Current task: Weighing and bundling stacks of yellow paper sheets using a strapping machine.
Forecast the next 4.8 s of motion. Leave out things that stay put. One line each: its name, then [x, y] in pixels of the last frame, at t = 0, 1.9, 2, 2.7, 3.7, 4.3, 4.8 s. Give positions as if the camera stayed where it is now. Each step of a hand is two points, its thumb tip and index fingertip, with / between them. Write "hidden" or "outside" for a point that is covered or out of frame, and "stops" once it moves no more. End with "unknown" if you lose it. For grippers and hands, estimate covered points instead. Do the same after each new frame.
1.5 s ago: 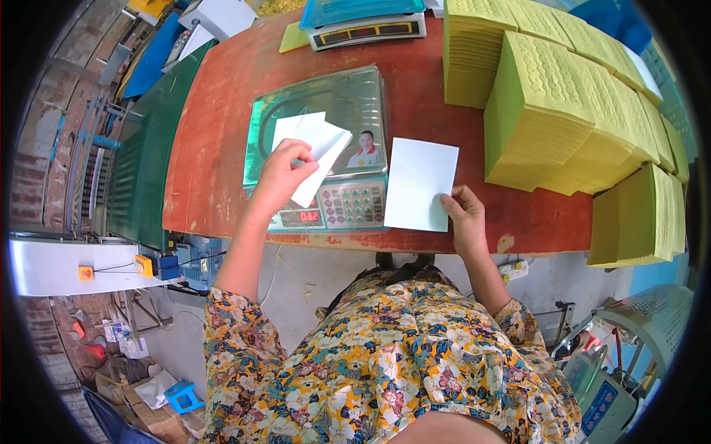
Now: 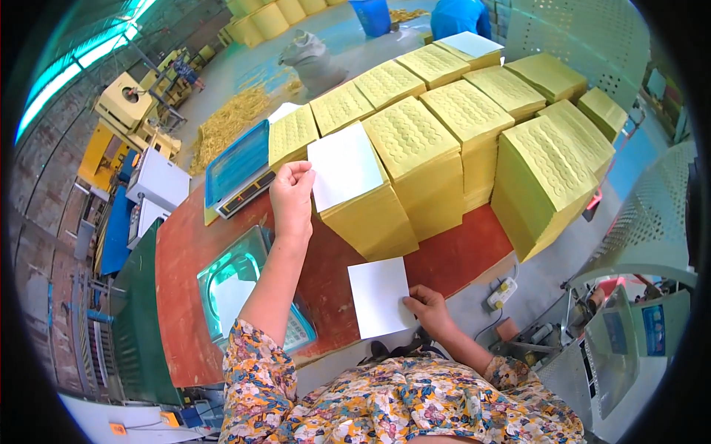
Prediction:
yellow paper stack: [367, 209] [367, 317] [363, 315] [530, 395] [542, 406] [549, 414] [548, 412]
white paper sheet: [344, 166] [342, 308] [335, 304] hidden hidden hidden hidden
white paper sheet: [381, 296] [407, 342] [399, 333] [548, 432] [563, 427] [585, 424] hidden
left hand: [312, 171]/[311, 166] [348, 297]/[345, 252] [343, 290]/[334, 242] [532, 383]/[538, 362] [539, 387]/[540, 378] [540, 388]/[539, 382] [544, 386]/[539, 384]
right hand: [404, 299]/[402, 299] [407, 335]/[401, 329] [401, 335]/[396, 330] [558, 437]/[557, 436] [563, 430]/[571, 419] [581, 435]/[579, 426] [582, 431]/[577, 423]

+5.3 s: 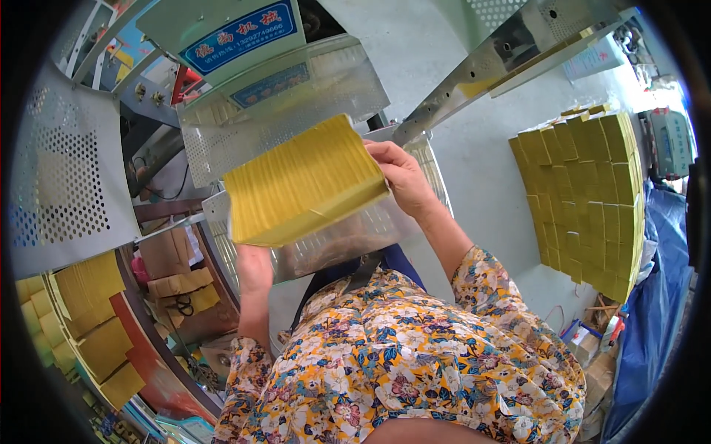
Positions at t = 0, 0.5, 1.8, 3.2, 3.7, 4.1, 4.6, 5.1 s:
yellow paper stack: [307, 181] [348, 152] [344, 150] [345, 196] [344, 186] [328, 139] [326, 139] [333, 134]
left hand: [236, 233]/[249, 209] [290, 194]/[296, 176] [270, 182]/[274, 166] [277, 227]/[288, 217] [284, 211]/[296, 192] [272, 153]/[276, 137] [274, 155]/[275, 139] [280, 148]/[287, 134]
right hand: [374, 166]/[361, 151] [443, 147]/[441, 141] [438, 164]/[447, 139] [408, 161]/[398, 160] [406, 163]/[393, 141] [384, 119]/[376, 99] [385, 121]/[376, 100] [386, 115]/[371, 104]

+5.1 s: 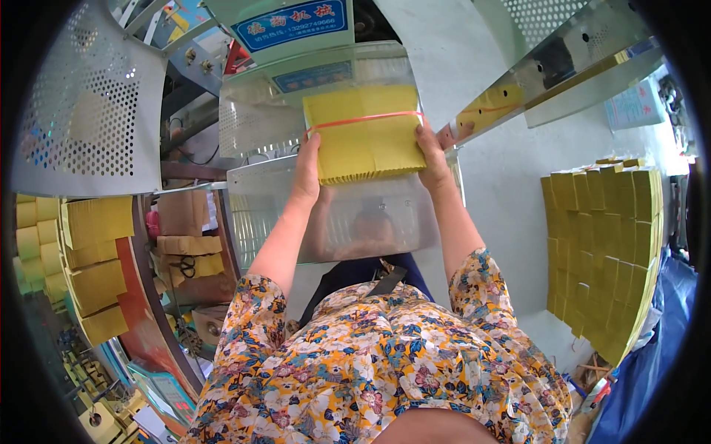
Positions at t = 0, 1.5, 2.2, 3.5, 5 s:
yellow paper stack: [366, 133] [342, 194] [353, 217] [621, 296] [640, 326]
left hand: [312, 136]/[322, 124] [283, 209]/[282, 205] [303, 210]/[320, 203] [644, 267]/[635, 273] [654, 310]/[650, 310]
right hand: [420, 125]/[410, 112] [397, 183]/[394, 177] [414, 208]/[408, 200] [612, 323]/[612, 316] [638, 339]/[639, 335]

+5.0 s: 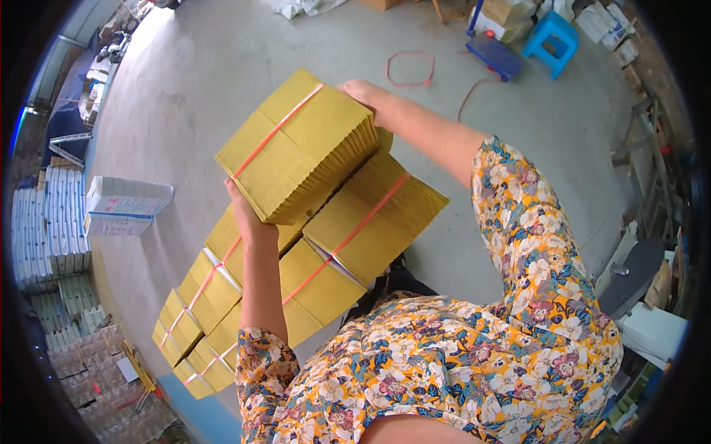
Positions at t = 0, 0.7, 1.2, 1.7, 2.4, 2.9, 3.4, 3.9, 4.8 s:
yellow paper stack: [298, 147] [307, 139] [301, 142] [306, 122] hidden hidden hidden hidden hidden
left hand: [227, 179]/[244, 163] [235, 170]/[250, 163] [230, 178]/[247, 172] [236, 277]/[234, 260] outside outside outside outside outside
right hand: [330, 90]/[320, 100] [339, 84]/[332, 93] [332, 91]/[326, 101] [374, 53]/[366, 50] outside outside outside outside outside

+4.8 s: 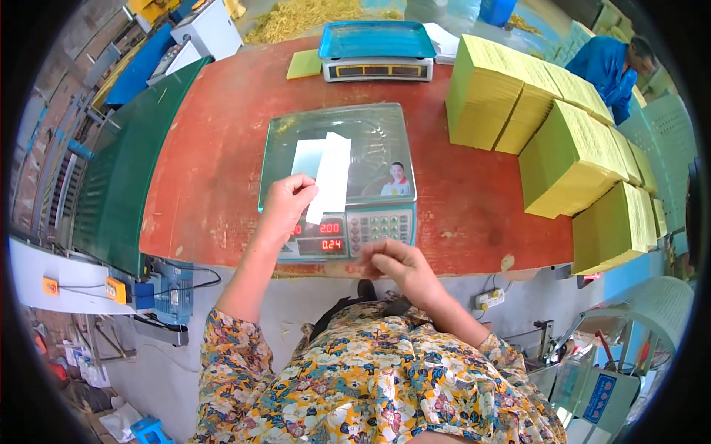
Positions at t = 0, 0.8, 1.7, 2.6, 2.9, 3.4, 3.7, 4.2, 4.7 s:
white paper sheet: [329, 178] [333, 173] [330, 173] [334, 179] [335, 177] [337, 173] [330, 172] [309, 151] [467, 167]
white paper sheet: [336, 175] [341, 173] [342, 173] [343, 169] [343, 167] [346, 166] [346, 171] [341, 164] [468, 181]
left hand: [319, 192]/[319, 194] [334, 165]/[332, 169] [322, 175]/[322, 157] [336, 173]/[334, 167] [335, 172]/[333, 168] [335, 171]/[334, 169] [329, 171]/[332, 171] [300, 182]/[300, 182] [426, 182]/[436, 135]
right hand: [374, 260]/[362, 259] [350, 187]/[344, 172] [352, 183]/[346, 173] [352, 186]/[346, 176] [352, 187]/[344, 178] [344, 186]/[344, 179] [350, 186]/[349, 172] [323, 199]/[338, 157] [475, 203]/[468, 187]

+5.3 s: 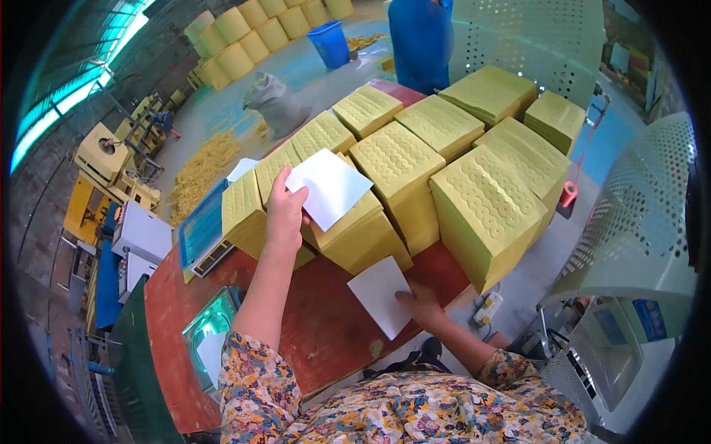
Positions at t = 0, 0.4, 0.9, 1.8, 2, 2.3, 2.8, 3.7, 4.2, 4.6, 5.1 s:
yellow paper stack: [355, 224] [355, 224] [355, 224] [358, 232] [358, 283] [360, 358] [341, 361] [368, 333] [366, 341] stops
white paper sheet: [329, 189] [329, 194] [326, 198] [342, 208] [346, 262] [349, 349] [293, 349] hidden hidden hidden hidden
white paper sheet: [383, 296] [378, 304] [380, 304] [396, 269] [413, 303] [439, 333] [442, 334] [447, 308] [440, 311] hidden hidden
left hand: [306, 189]/[291, 169] [308, 196]/[300, 176] [308, 202]/[302, 181] [337, 197]/[335, 185] [343, 250]/[341, 230] [347, 341]/[349, 315] [285, 342]/[288, 318] [288, 330]/[311, 321] [297, 345]/[306, 326] stops
right hand: [398, 294]/[396, 285] [395, 301]/[390, 293] [397, 301]/[390, 293] [411, 271]/[410, 259] [422, 305]/[419, 295] [432, 347]/[432, 335] [435, 355]/[436, 341] [440, 322]/[436, 304] [430, 331]/[438, 311] [429, 329]/[446, 306] [428, 339]/[426, 320]

